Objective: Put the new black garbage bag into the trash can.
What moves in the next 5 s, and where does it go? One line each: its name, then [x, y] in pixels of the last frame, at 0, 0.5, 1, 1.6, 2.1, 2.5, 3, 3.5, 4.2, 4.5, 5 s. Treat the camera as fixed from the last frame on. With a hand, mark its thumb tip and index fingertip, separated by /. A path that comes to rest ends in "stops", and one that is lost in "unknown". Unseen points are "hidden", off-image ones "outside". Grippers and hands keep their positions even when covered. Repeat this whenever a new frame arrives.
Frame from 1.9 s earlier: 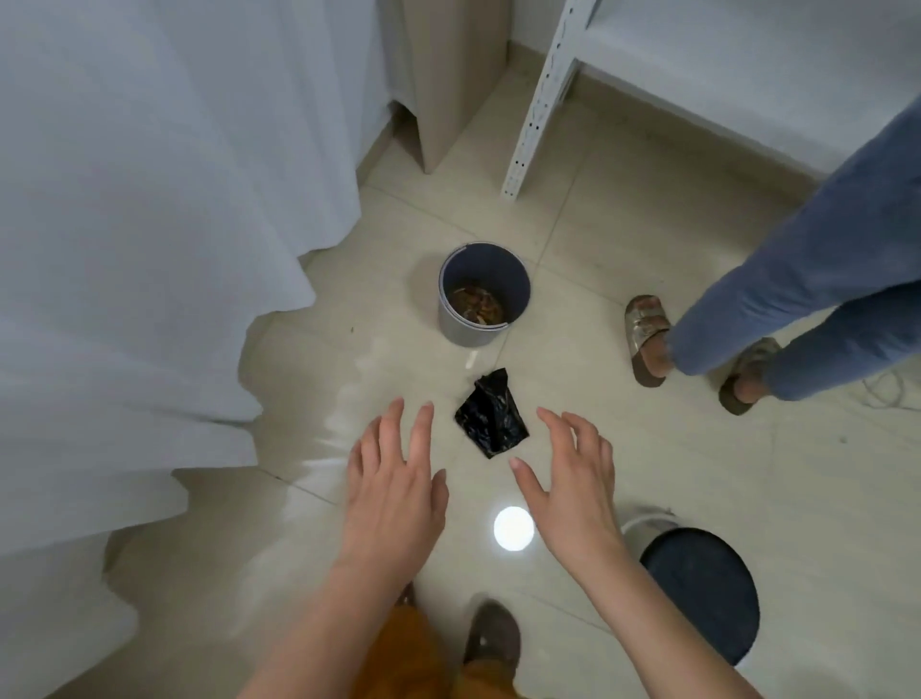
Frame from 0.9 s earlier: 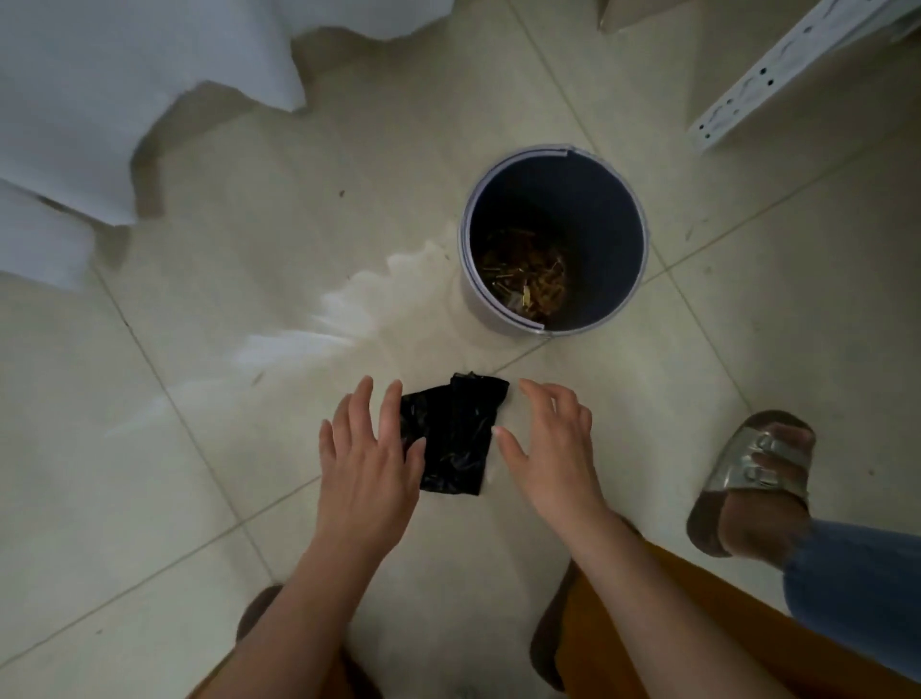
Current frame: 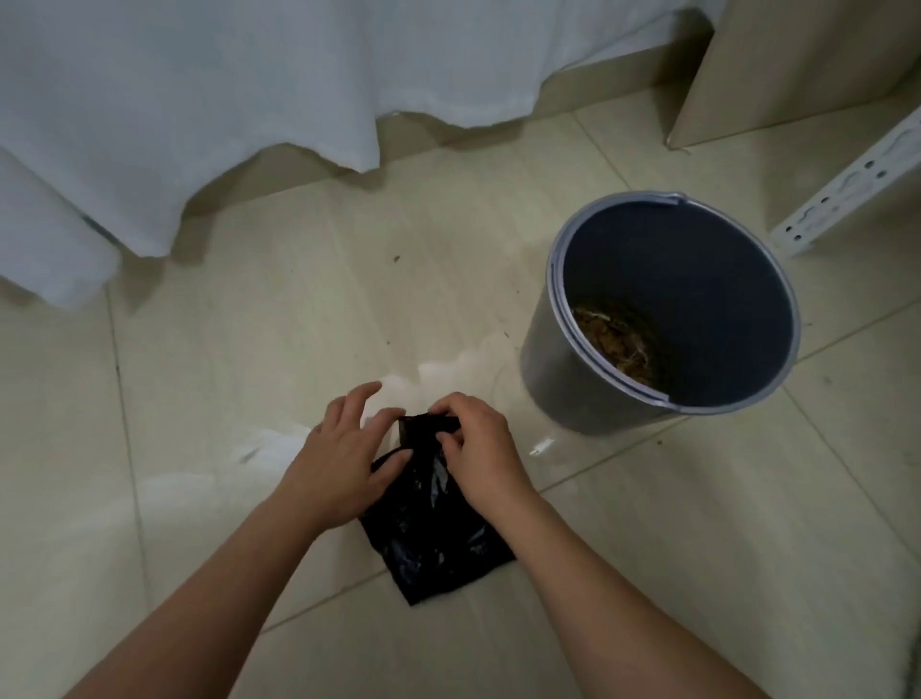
black garbage bag: [432, 516] [394, 506] hidden hidden hidden hidden hidden hidden hidden hidden hidden
left hand: [409, 453]/[399, 412] [339, 411]/[329, 433] [263, 219]/[231, 186] unknown
right hand: [447, 433]/[429, 415] [454, 388]/[428, 386] [729, 202]/[668, 161] unknown

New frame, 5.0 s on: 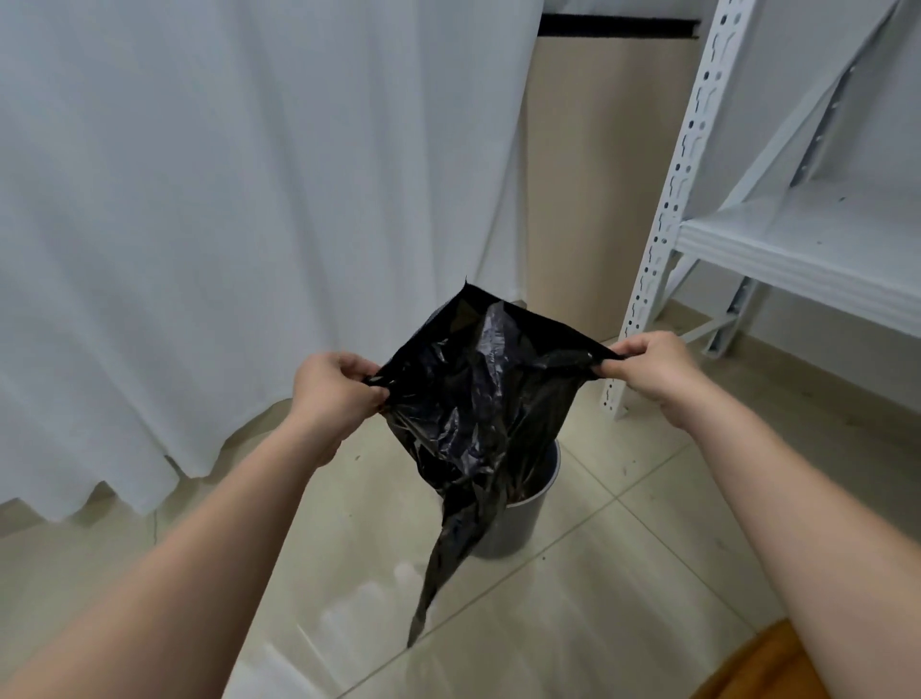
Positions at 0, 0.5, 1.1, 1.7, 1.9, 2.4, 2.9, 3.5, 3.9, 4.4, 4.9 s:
black garbage bag: [482, 411] [487, 371] [483, 351] [497, 412] [495, 420] [505, 389] [505, 373] [502, 357] [510, 397] [511, 404] [497, 395]
left hand: [380, 398]/[381, 381] [373, 374]/[376, 369] [416, 306]/[399, 320] [423, 363]/[436, 406] [434, 362]/[447, 402] [473, 378]/[460, 351] [485, 376]/[475, 330] [487, 361]/[455, 290] [501, 396]/[500, 350] [504, 444]/[521, 337] [492, 365]/[491, 354]
right hand: [592, 368]/[594, 363] [575, 328]/[578, 296] [566, 328]/[576, 305] [574, 385]/[569, 369] [569, 386]/[565, 378] [563, 347]/[558, 352] [575, 321]/[575, 331] [565, 344]/[561, 306] [563, 383]/[549, 353] [566, 375]/[559, 343] [560, 365]/[554, 340]

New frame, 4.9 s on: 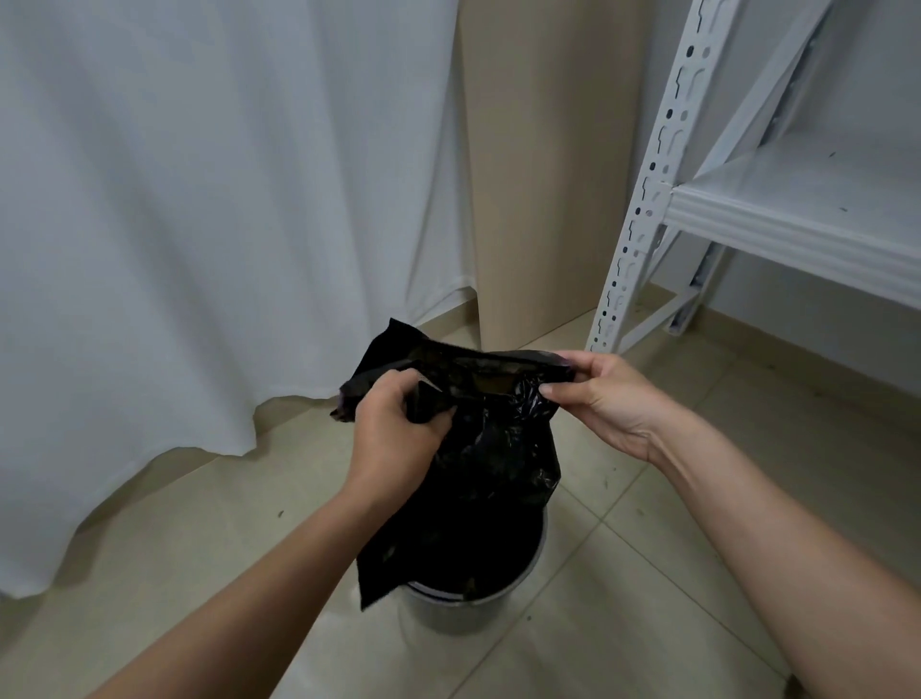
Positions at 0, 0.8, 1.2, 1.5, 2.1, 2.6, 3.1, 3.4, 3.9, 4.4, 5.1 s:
black garbage bag: [460, 454] [464, 465] [460, 467] [448, 469] [450, 524] [451, 524] [456, 499] [460, 509] [460, 504] stops
left hand: [450, 411]/[448, 403] [382, 412]/[390, 436] [390, 429]/[399, 431] [399, 433]/[400, 432] [408, 456]/[409, 465] [420, 457]/[421, 447] [393, 456]/[404, 426] [406, 459]/[399, 436] [407, 486]/[410, 422] [391, 509]/[394, 445] [443, 477]/[425, 436]
right hand: [543, 399]/[531, 361] [534, 430]/[527, 403] [527, 447]/[516, 399] [511, 454]/[499, 421] [491, 473]/[486, 429] [460, 451]/[461, 419] [533, 445]/[525, 442] [529, 460]/[516, 444] [498, 461]/[492, 425] [489, 479]/[501, 442] [484, 465]/[492, 444]

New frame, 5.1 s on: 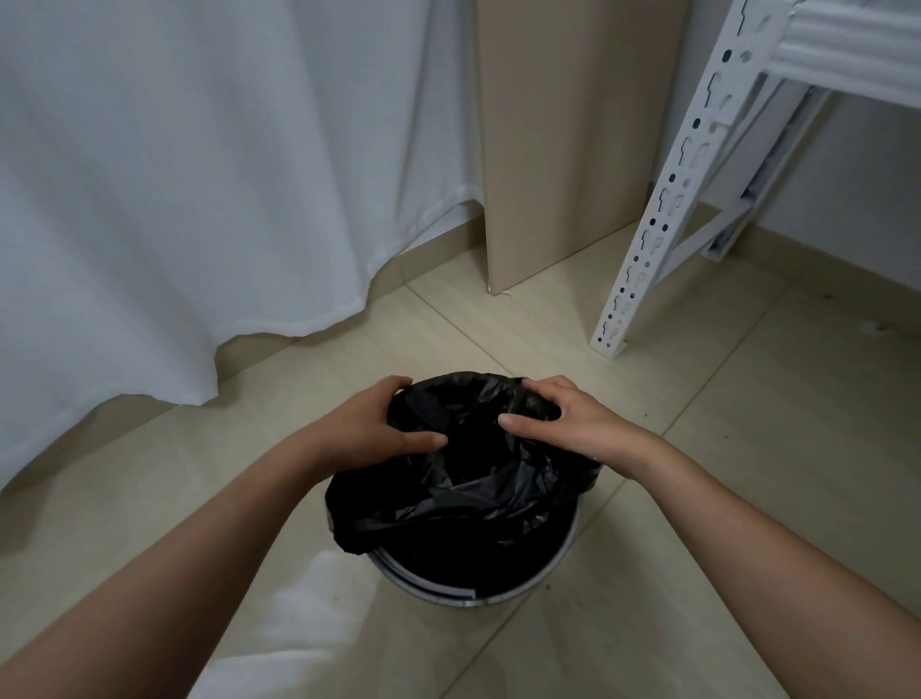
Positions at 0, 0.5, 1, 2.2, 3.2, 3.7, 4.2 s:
black garbage bag: [463, 461] [467, 466] [475, 482] [479, 507] [470, 502] [476, 490] [477, 508]
left hand: [445, 434]/[422, 381] [421, 530]/[417, 448] [355, 562]/[357, 570] [466, 608]/[390, 510] [399, 483]/[360, 444] [413, 470]/[385, 426] [392, 425]/[383, 406]
right hand: [501, 420]/[507, 390] [528, 481]/[523, 410] [605, 509]/[579, 505] [571, 559]/[578, 480] [517, 501]/[553, 417] [503, 414]/[513, 374] [592, 440]/[591, 425]

